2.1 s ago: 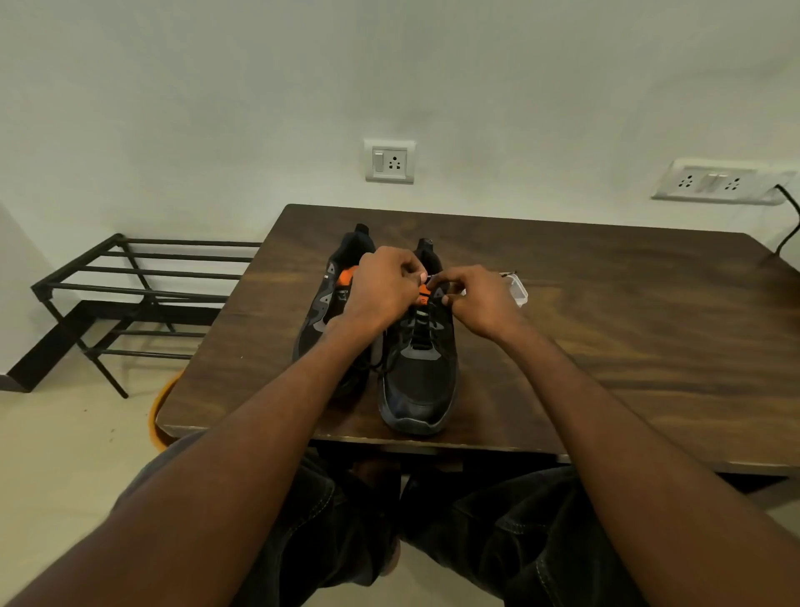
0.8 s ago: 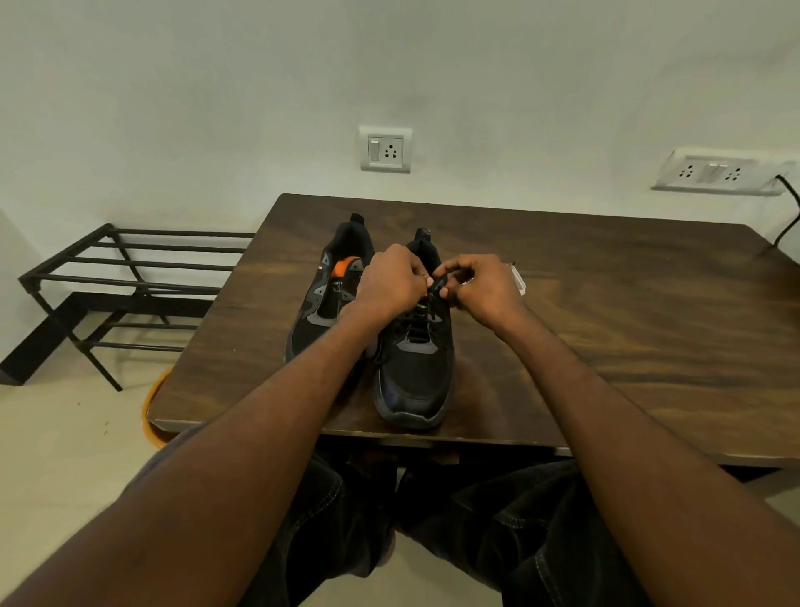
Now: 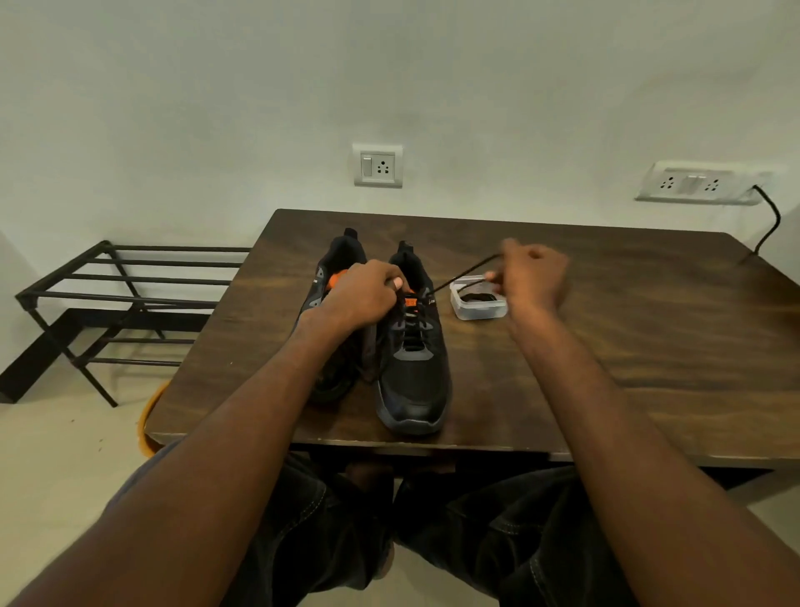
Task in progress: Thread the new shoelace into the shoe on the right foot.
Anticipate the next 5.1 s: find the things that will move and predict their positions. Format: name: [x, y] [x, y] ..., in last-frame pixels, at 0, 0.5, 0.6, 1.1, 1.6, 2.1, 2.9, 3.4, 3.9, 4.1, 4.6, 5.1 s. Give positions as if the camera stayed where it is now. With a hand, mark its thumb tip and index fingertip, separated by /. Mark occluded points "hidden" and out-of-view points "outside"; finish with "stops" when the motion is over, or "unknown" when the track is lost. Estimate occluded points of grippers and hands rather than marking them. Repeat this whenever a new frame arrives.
black shoelace: [421, 304] [422, 306] [422, 306] [421, 308] [417, 311] [415, 312] [402, 314] [415, 289] [417, 289] [413, 288] [413, 284] [416, 298]
left hand: [393, 281]/[407, 284] [386, 288]/[406, 290] [383, 290]/[402, 293] [392, 289]/[408, 289] [394, 307]/[392, 281] [372, 299]/[379, 290] [393, 265]/[387, 291] [414, 284]/[421, 282] [415, 270]/[417, 267] [408, 256]/[406, 270] [408, 251]/[413, 268] [376, 286]/[371, 295]
right hand: [504, 251]/[499, 259] [470, 263]/[461, 260] [524, 251]/[513, 246] [487, 272]/[476, 273] [429, 299]/[430, 300] [449, 300]/[449, 312] [382, 318]/[395, 300] [444, 252]/[428, 246] [423, 272]/[415, 276] [414, 251]/[417, 262] [446, 239]/[451, 274] [483, 300]/[480, 311]

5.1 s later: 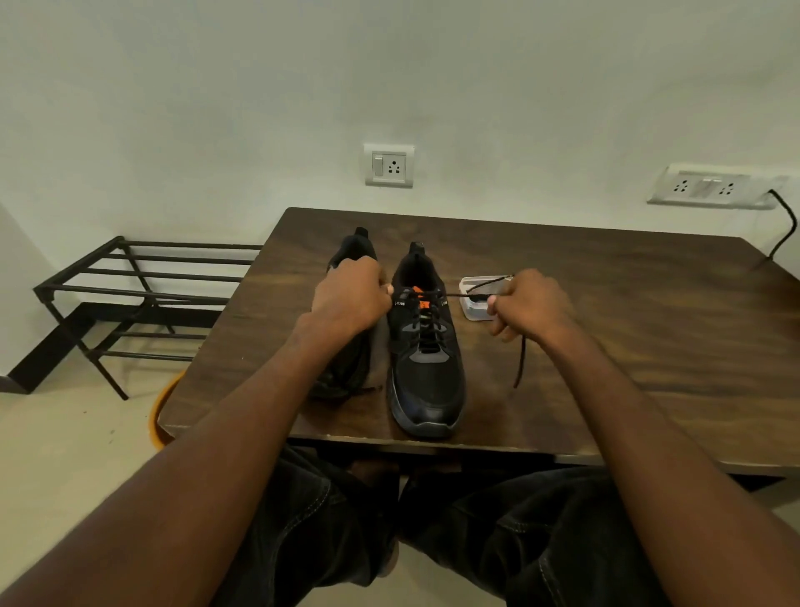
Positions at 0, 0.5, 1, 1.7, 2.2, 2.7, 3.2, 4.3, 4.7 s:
black shoelace: [426, 298] [426, 304] [413, 303] [412, 301] [416, 297] [409, 296] [412, 294] [423, 287] [428, 306]
left hand: [387, 285]/[382, 294] [408, 295]/[407, 293] [386, 291]/[382, 294] [406, 251]/[406, 264] [413, 263]/[426, 268] [424, 270]/[420, 274] [425, 289]/[413, 279] [411, 261]/[405, 276] [391, 277]/[388, 287]
right hand: [494, 301]/[491, 311] [437, 308]/[444, 316] [435, 292]/[441, 307] [438, 264]/[436, 275] [424, 260]/[422, 267] [425, 276]/[419, 271] [439, 260]/[428, 276] [459, 282]/[456, 288] [491, 328]/[480, 319]

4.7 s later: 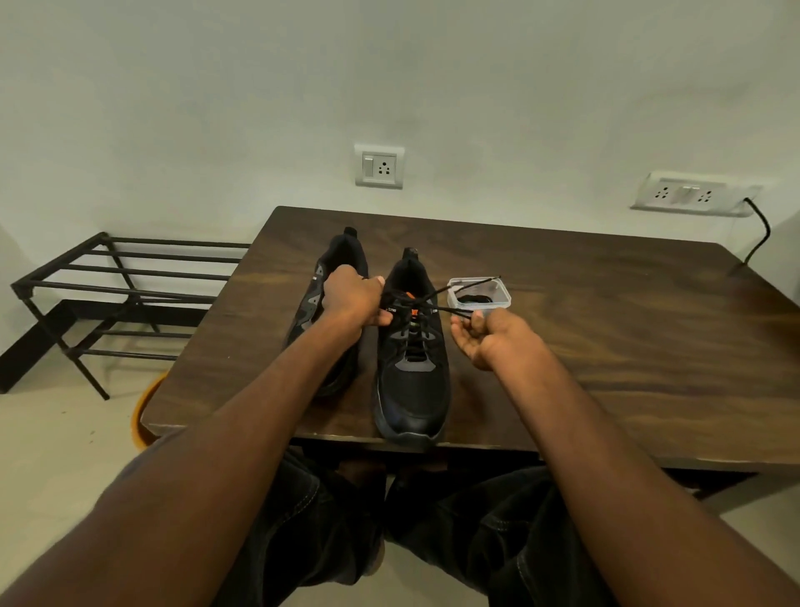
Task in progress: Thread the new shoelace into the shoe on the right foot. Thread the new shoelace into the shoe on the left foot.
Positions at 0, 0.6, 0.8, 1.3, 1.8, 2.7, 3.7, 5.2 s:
black sneaker with orange tongue: [412, 359] [412, 357] [405, 346] [398, 330] stops
black shoelace: [414, 305] [393, 282] stops
black shoelace: [475, 298] [475, 298] [475, 298] [475, 298] [466, 295] [469, 296] [492, 266] [462, 344]
left hand: [379, 277]/[376, 287] [362, 322]/[331, 275] [352, 345]/[305, 305] [388, 300]/[358, 256] [439, 265]/[443, 246] [450, 301]/[458, 301] [459, 279]/[465, 256] [311, 252]/[318, 274]
right hand: [477, 328]/[466, 319] [389, 334]/[427, 299] [383, 332]/[424, 298] [376, 315]/[412, 302] [478, 287]/[473, 289] [469, 300]/[468, 291] [503, 271]/[488, 264] [431, 276]/[429, 281]

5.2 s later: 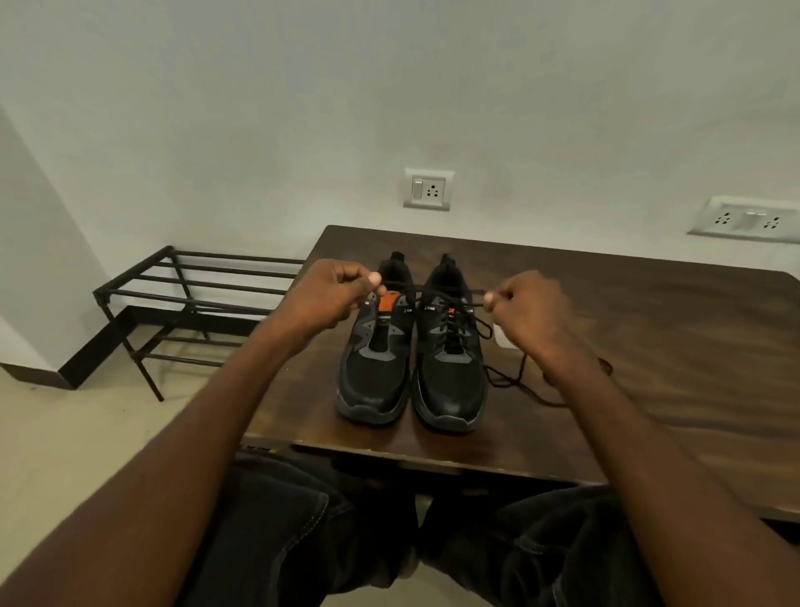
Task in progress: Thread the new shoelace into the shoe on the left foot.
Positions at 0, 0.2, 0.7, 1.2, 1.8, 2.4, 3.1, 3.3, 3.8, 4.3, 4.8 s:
black shoelace: [522, 369] [549, 376] [560, 377] stops
left hand: [377, 273]/[382, 294] [400, 299]/[386, 322] [396, 335]/[389, 329] [399, 340]/[391, 336] [394, 346]/[394, 345] [390, 343]/[396, 345] [374, 306]/[372, 310] [377, 308]/[379, 314] [360, 347]/[388, 325] [362, 341]/[376, 337] [365, 341]/[381, 336]
right hand: [489, 299]/[486, 304] [407, 319]/[408, 295] [412, 333]/[406, 340] [428, 328]/[419, 329] [412, 338]/[408, 342] [410, 341]/[408, 343] [395, 355]/[394, 329] [389, 339]/[387, 323] [397, 319]/[392, 320] [388, 336]/[387, 333] [382, 342]/[382, 339]

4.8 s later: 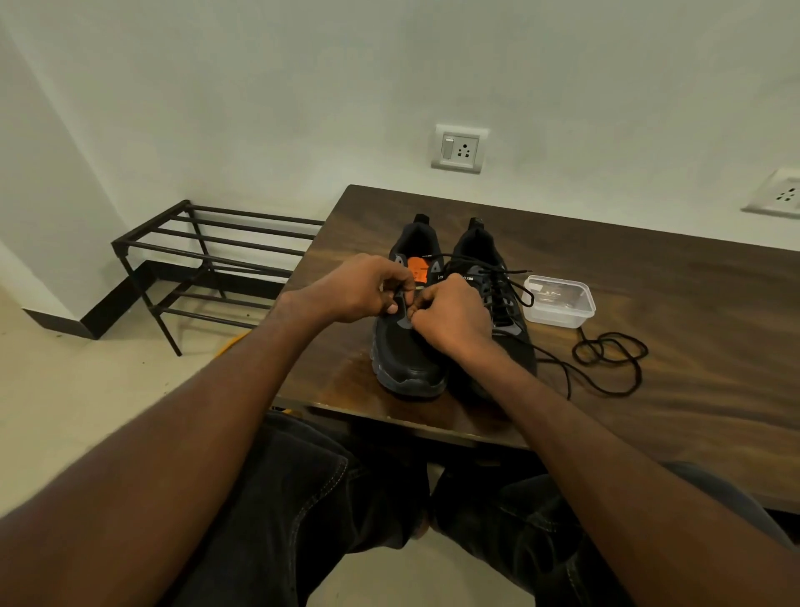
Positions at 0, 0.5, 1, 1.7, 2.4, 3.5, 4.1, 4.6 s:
left hand: [389, 305]/[406, 302] [394, 309]/[407, 281] [392, 309]/[406, 295] [391, 313]/[405, 304] [394, 314]/[408, 298] [407, 280]/[406, 277] [410, 274]/[405, 278] [400, 310]/[392, 306]
right hand: [406, 308]/[406, 305] [418, 307]/[411, 306] [420, 315]/[415, 320] [414, 308]/[411, 310] [413, 310]/[414, 317] [413, 325]/[421, 304] [414, 323]/[423, 293] [409, 321]/[419, 290]

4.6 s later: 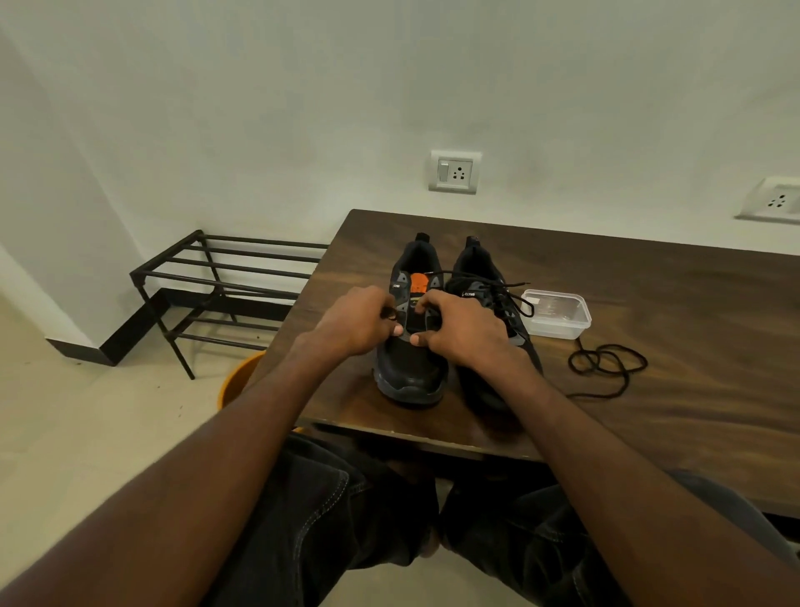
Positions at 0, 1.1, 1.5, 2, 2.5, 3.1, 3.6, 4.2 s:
black shoelace: [596, 368] [556, 370] [377, 285] [391, 301] [356, 349] [358, 351] [393, 226] [368, 348]
left hand: [400, 327]/[392, 324] [402, 333]/[391, 328] [398, 242]/[390, 252] [405, 305]/[396, 307] [398, 326]/[376, 330] [412, 323]/[387, 333] [405, 147]/[406, 115] [402, 321]/[393, 285]
right hand: [409, 337]/[418, 308] [412, 338]/[415, 306] [414, 340]/[415, 310] [414, 339]/[415, 307] [429, 331]/[443, 339] [437, 321]/[442, 342] [462, 182]/[438, 182] [429, 328]/[432, 321]

